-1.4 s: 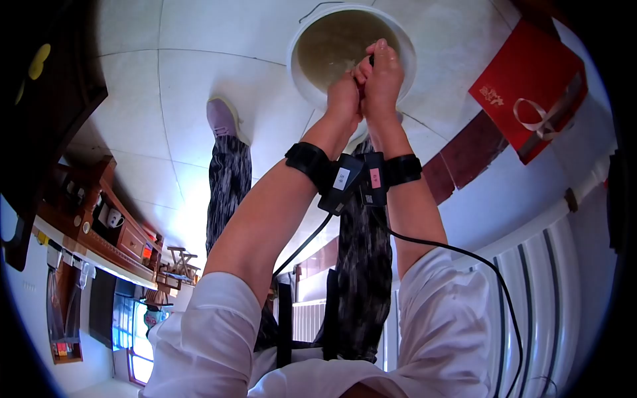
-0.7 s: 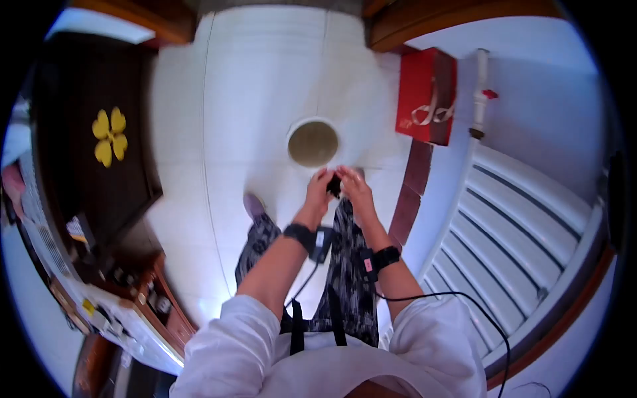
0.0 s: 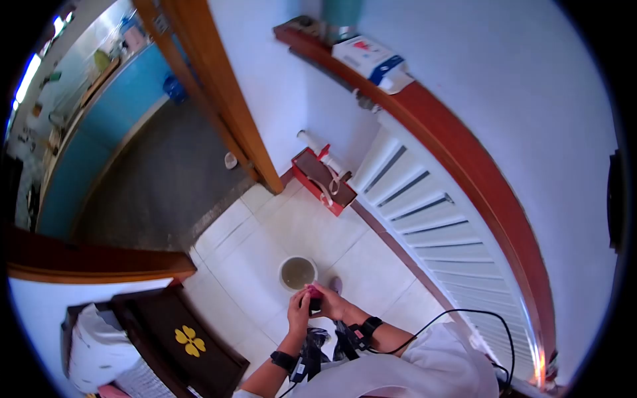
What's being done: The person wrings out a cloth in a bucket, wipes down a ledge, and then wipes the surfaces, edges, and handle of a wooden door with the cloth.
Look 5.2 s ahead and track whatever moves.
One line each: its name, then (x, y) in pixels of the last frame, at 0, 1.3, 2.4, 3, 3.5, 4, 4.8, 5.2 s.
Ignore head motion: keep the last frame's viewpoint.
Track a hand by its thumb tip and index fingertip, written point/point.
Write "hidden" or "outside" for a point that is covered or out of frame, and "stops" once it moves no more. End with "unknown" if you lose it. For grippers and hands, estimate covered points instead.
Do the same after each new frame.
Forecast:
pink and black cloth: (314, 298) (375, 344) (553, 291) (549, 310) (555, 348) (555, 353) (545, 320) (521, 246)
left hand: (307, 294)/(308, 291) (402, 363)/(400, 346) (539, 266)/(546, 266) (528, 235)/(533, 226) (539, 267)/(539, 253) (542, 270)/(542, 251) (528, 267)/(543, 251) (474, 276)/(487, 246)
right hand: (317, 282)/(304, 288) (372, 356)/(389, 322) (546, 305)/(554, 297) (544, 318)/(549, 314) (550, 354)/(555, 351) (552, 357)/(557, 354) (543, 327)/(549, 318) (518, 265)/(525, 240)

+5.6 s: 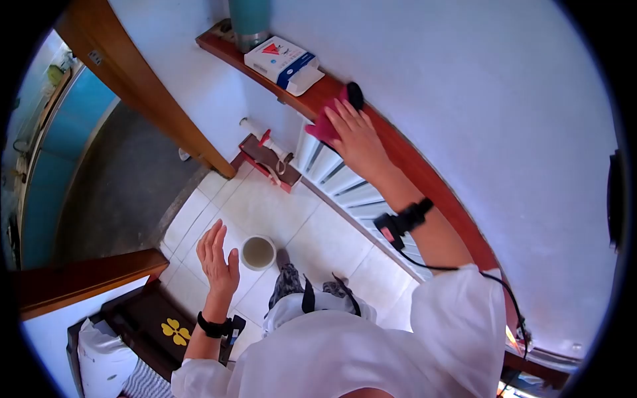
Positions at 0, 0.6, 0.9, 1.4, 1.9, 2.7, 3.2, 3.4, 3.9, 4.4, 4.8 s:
pink and black cloth: (335, 116) (455, 232) (472, 264) (390, 164) (495, 307) (506, 335) (501, 305) (489, 285) (375, 152) (420, 205) (318, 110)
left hand: (236, 247)/(227, 227) (285, 255)/(282, 236) (301, 257)/(299, 240) (348, 262)/(352, 240) (412, 258)/(421, 239) (462, 275)/(474, 257) (472, 295)/(485, 276) (407, 281)/(415, 257) (187, 317)/(167, 299) (163, 296)/(149, 283) (181, 282)/(165, 265)
right hand: (336, 140)/(331, 109) (445, 255)/(456, 235) (466, 279)/(473, 262) (382, 191)/(382, 168) (488, 313)/(499, 306) (509, 332)/(512, 333) (491, 305)/(500, 303) (477, 291)/(485, 284) (364, 171)/(365, 150) (412, 213)/(421, 204) (318, 127)/(318, 107)

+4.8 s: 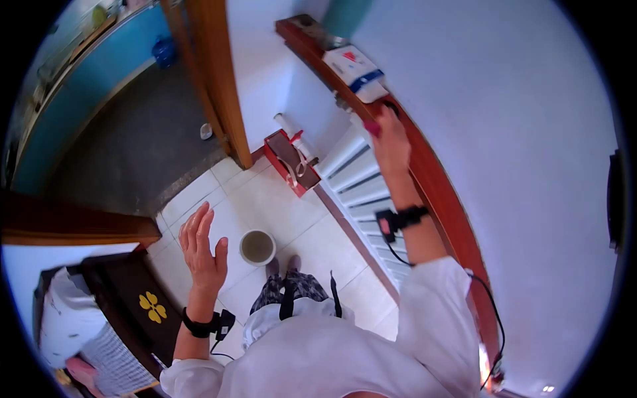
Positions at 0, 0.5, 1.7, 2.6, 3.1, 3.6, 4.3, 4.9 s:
pink and black cloth: (379, 117) (452, 237) (270, 62) (381, 164) (415, 191) (444, 237) (463, 273) (455, 261)
left hand: (225, 234)/(213, 212) (224, 238)/(213, 219) (92, 152)/(93, 139) (139, 84)/(142, 73) (158, 57)/(163, 46) (160, 47)/(163, 36) (160, 29)/(160, 20) (140, 16)/(137, 8)
right hand: (375, 131)/(380, 115) (448, 244)/(454, 243) (286, 59)/(282, 54) (394, 172)/(396, 166) (425, 201)/(427, 199) (450, 238)/(448, 252) (467, 263)/(471, 278) (464, 254)/(467, 255)

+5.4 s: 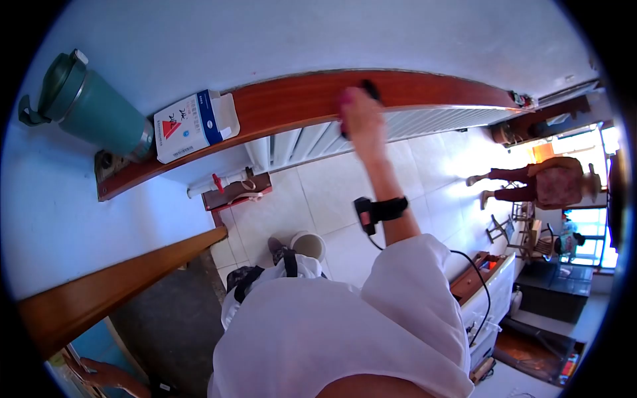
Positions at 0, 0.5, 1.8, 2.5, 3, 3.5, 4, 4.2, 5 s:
pink and black cloth: (355, 104) (340, 114) (365, 111) (357, 118) (360, 122) (355, 124) (345, 94) (280, 110) (333, 118)
left hand: (78, 357)/(65, 354) (84, 363)/(74, 364) (91, 373)/(77, 371) (95, 380)/(79, 378) (100, 385)/(85, 383) (98, 379)/(84, 377) (94, 366)/(79, 363) (82, 344)/(63, 336) (96, 380)/(84, 376)
right hand: (349, 106)/(350, 94) (344, 113)/(342, 100) (365, 98)/(363, 88) (359, 101)/(357, 90) (363, 102)/(361, 92) (357, 104)/(354, 95) (340, 94)/(339, 83) (284, 124)/(277, 109) (328, 112)/(346, 114)

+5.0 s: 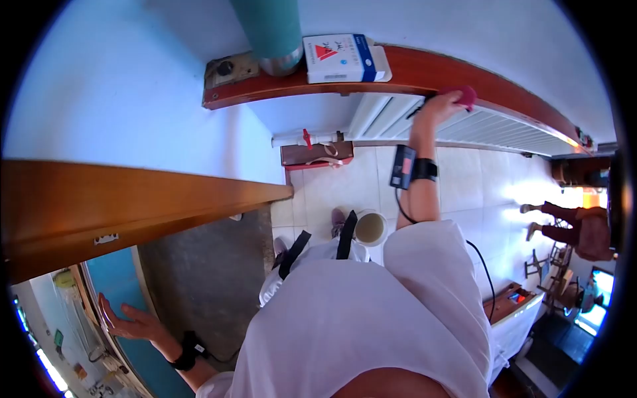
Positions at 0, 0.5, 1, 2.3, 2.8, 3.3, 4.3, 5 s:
pink and black cloth: (458, 99) (327, 151) (262, 253) (81, 255) (52, 291) hidden hidden hidden
left hand: (120, 307)/(103, 300) (96, 301)/(86, 293) (254, 281)/(248, 251) (122, 281)/(94, 268) (73, 303)/(49, 307) unknown
right hand: (458, 91)/(466, 99) (341, 146)/(331, 141) (279, 259)/(275, 240) (170, 331)/(153, 325) (91, 279)/(63, 290) unknown

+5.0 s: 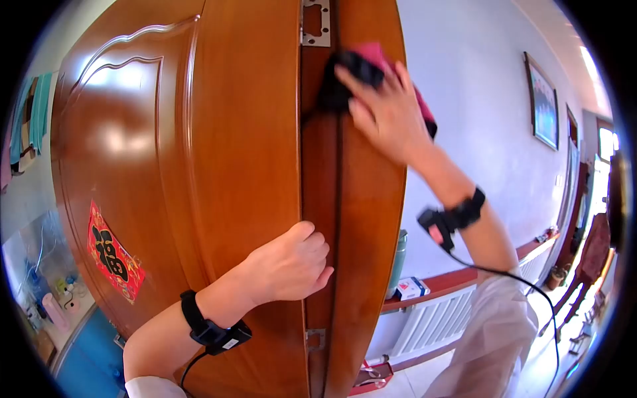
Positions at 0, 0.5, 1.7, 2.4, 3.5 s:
pink and black cloth: (370, 87) (366, 78) (402, 26) (377, 288) hidden
left hand: (327, 268)/(304, 268) (326, 267)/(305, 268) (325, 263)/(309, 267) (332, 298)/(328, 288) outside
right hand: (358, 105)/(343, 73) (338, 88)/(326, 61) outside (350, 304)/(363, 278) (337, 241)/(341, 207)

